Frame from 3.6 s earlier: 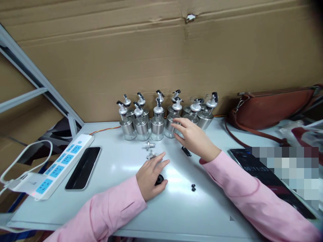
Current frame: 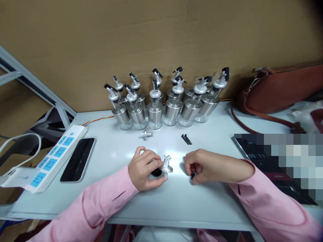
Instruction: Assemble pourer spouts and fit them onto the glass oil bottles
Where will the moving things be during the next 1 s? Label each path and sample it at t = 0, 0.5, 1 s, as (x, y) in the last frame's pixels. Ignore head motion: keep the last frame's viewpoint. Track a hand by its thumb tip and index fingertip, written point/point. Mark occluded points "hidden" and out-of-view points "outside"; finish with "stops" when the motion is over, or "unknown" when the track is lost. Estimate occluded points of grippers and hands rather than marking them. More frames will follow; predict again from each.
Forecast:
small black rubber plug: (193, 174) (189, 160) (185, 142)
small black rubber plug: (192, 177) (192, 169) (193, 159)
right hand: (193, 182)/(190, 178) (188, 162)/(188, 162) (185, 142)/(183, 141)

